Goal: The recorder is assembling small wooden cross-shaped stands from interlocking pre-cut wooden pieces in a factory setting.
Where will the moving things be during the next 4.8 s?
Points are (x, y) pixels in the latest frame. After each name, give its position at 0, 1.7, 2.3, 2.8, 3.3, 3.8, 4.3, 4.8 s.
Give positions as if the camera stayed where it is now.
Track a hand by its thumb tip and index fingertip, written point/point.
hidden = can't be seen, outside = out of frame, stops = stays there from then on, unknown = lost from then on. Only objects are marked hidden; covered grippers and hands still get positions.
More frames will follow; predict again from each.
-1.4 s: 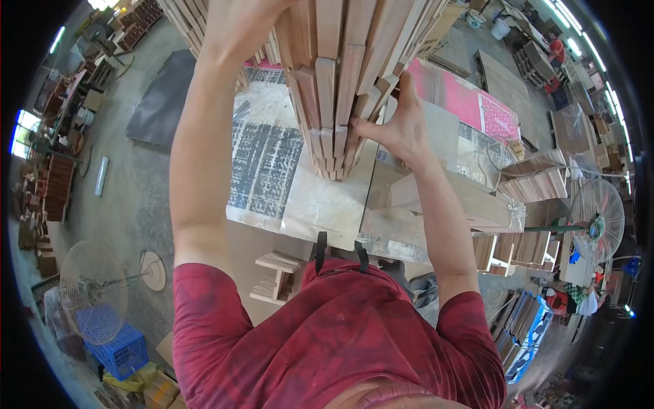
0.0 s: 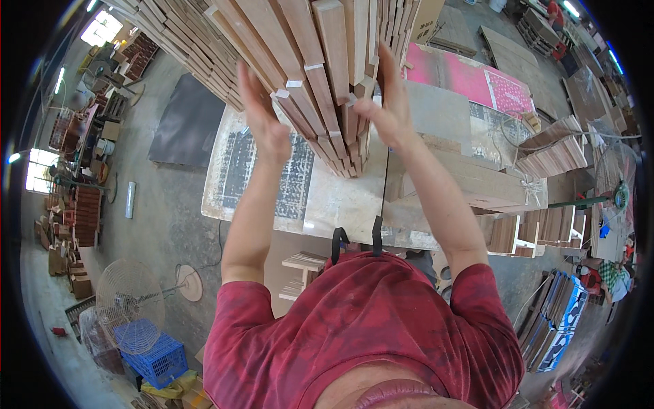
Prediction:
H-shaped wooden piece: (528, 233) (528, 233) (528, 233) (528, 233) (528, 233) (524, 237) (489, 269) (456, 269)
H-shaped wooden piece: (304, 276) (304, 276) (304, 276) (304, 276) (304, 276) (288, 271) (294, 302) (434, 269)
left hand: (281, 122)/(238, 68) (258, 125)/(231, 93) (284, 208)/(275, 185) (296, 262)/(277, 254) (297, 290)/(280, 285) (288, 281)/(282, 278) (311, 295)/(303, 285) (425, 281)/(425, 273)
right hand: (348, 102)/(383, 41) (392, 259)/(389, 213) (423, 282)/(430, 281) (492, 270)/(489, 265) (536, 230)/(538, 222) (533, 231)/(537, 225) (474, 265)/(477, 258) (446, 271)/(443, 264)

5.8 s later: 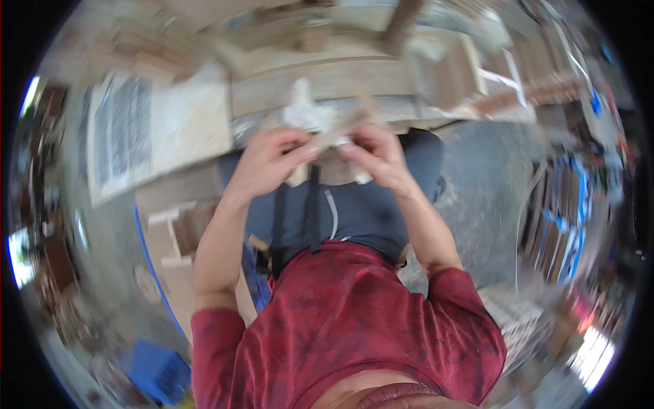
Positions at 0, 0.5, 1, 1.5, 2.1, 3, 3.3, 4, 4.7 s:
H-shaped wooden piece: (322, 123) (276, 116) (306, 89) (297, 40) (307, 32) (306, 28) (304, 30) (212, 132) (168, 143)
H-shaped wooden piece: (335, 133) (266, 94) (299, 87) (282, 37) (285, 33) (284, 27) (286, 28) (200, 141) (164, 154)
left hand: (311, 153)/(311, 149) (258, 133)/(262, 134) (290, 117)/(284, 98) (278, 52)/(270, 46) (284, 39)/(273, 37) (283, 33)/(272, 32) (285, 38)/(271, 40) (190, 154)/(198, 154) (170, 243)/(159, 250)
right hand: (338, 153)/(331, 142) (289, 138)/(288, 125) (330, 80)/(314, 90) (326, 23)/(316, 32) (362, 29)/(344, 37) (433, 143)/(421, 146) (418, 169)/(417, 168) (302, 113)/(259, 100) (219, 126)/(217, 109)

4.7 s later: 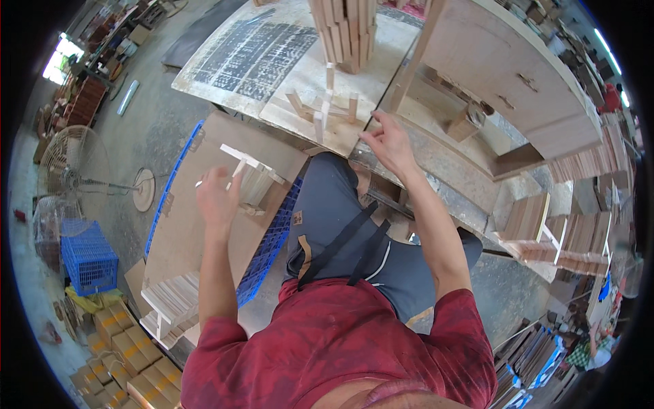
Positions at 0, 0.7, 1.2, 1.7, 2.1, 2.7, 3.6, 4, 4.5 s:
H-shaped wooden piece: (551, 237) (543, 224) (537, 224) (444, 212) (432, 200) (429, 181) (473, 128) stops
H-shaped wooden piece: (237, 174) (210, 168) (300, 206) (447, 230) (434, 211) (427, 186) (459, 111) stops
left hand: (239, 175)/(222, 170) (205, 178)/(199, 178) (305, 215)/(300, 188) (425, 233)/(432, 219) (415, 216)/(416, 210) (413, 187)/(411, 183) (450, 118)/(438, 113) (454, 112)/(442, 108) (457, 118)/(448, 112)
right hand: (364, 133)/(372, 120) (547, 239)/(553, 227) (526, 245)/(528, 243) (437, 239)/(442, 226) (428, 226)/(432, 210) (427, 205)/(424, 202) (490, 127)/(477, 126) (487, 126)/(473, 123) (489, 132)/(475, 131)

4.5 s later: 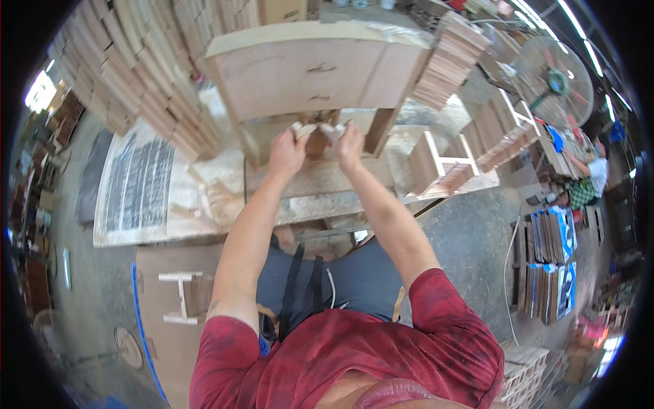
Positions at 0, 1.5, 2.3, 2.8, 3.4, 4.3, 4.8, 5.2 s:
H-shaped wooden piece: (331, 131) (188, 182) (207, 188) (206, 180) (204, 183) stops
H-shaped wooden piece: (306, 130) (173, 180) (210, 195) (209, 188) (203, 192) (206, 181) (203, 193) (203, 193)
left hand: (309, 136)/(301, 136) (227, 226)/(212, 224) (216, 223)/(203, 220) (210, 218)/(200, 210) (209, 214)/(198, 208) (219, 212)/(207, 212) (211, 214)/(200, 213) (213, 225)/(194, 220)
right hand: (349, 122)/(338, 130) (214, 162)/(214, 153) (226, 211)/(228, 194) (219, 204)/(225, 186) (225, 199)/(223, 187) (235, 201)/(239, 185) (253, 218)/(249, 196) (476, 166)/(472, 151)

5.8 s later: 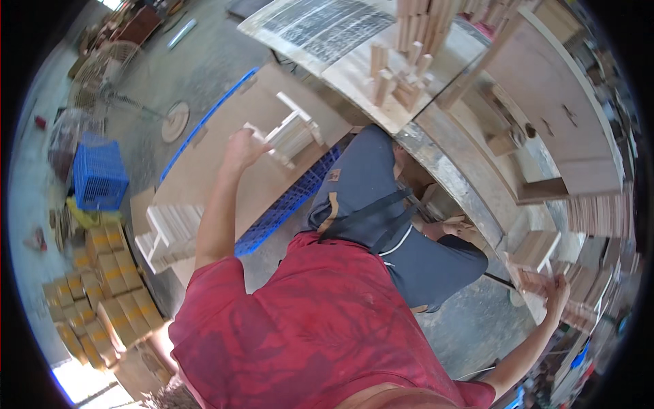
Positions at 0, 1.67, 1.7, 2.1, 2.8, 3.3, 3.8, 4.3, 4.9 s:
H-shaped wooden piece: (550, 270) (456, 203) (455, 202) (448, 196) (448, 187) (480, 145) (502, 138) stops
H-shaped wooden piece: (274, 133) (455, 222) (456, 219) (450, 200) (449, 187) (478, 147) (490, 119) (492, 121) (494, 122)
left hand: (268, 145)/(251, 131) (433, 223)/(439, 211) (436, 221)/(439, 210) (438, 200)/(434, 198) (438, 188)/(430, 191) (468, 150)/(470, 142) (490, 123)/(487, 114) (493, 126)/(484, 118) (493, 126)/(485, 119)
right hand: (550, 285)/(555, 283) (447, 230)/(455, 219) (446, 229)/(454, 218) (446, 217)/(452, 204) (444, 205)/(446, 196) (496, 161)/(486, 154) (518, 146)/(508, 141) (513, 189)/(503, 187) (503, 204)/(495, 205)

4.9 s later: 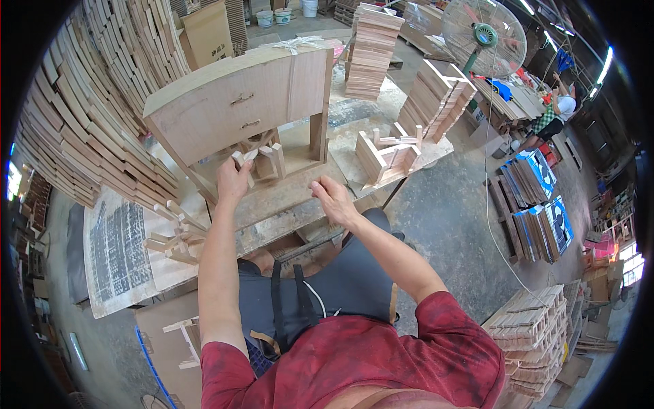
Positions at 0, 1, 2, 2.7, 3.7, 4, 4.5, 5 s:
H-shaped wooden piece: (268, 154) (216, 223) (179, 240) (176, 236) (185, 223) (181, 234) (185, 230) (178, 230)
H-shaped wooden piece: (248, 156) (213, 238) (182, 244) (179, 239) (182, 222) (177, 230) stops
left hand: (249, 162)/(242, 165) (172, 258)/(186, 255) (205, 254)/(182, 255) (197, 254)/(178, 254) (173, 237)/(175, 234) (159, 255)/(180, 243) (196, 236)/(170, 245) (194, 247)/(176, 252)
right hand: (315, 182)/(316, 188) (246, 217)/(233, 205) (171, 220)/(176, 211) (186, 241)/(184, 215) (201, 233)/(198, 208) (204, 242)/(200, 212) (208, 238)/(204, 213) (201, 236)/(198, 211)

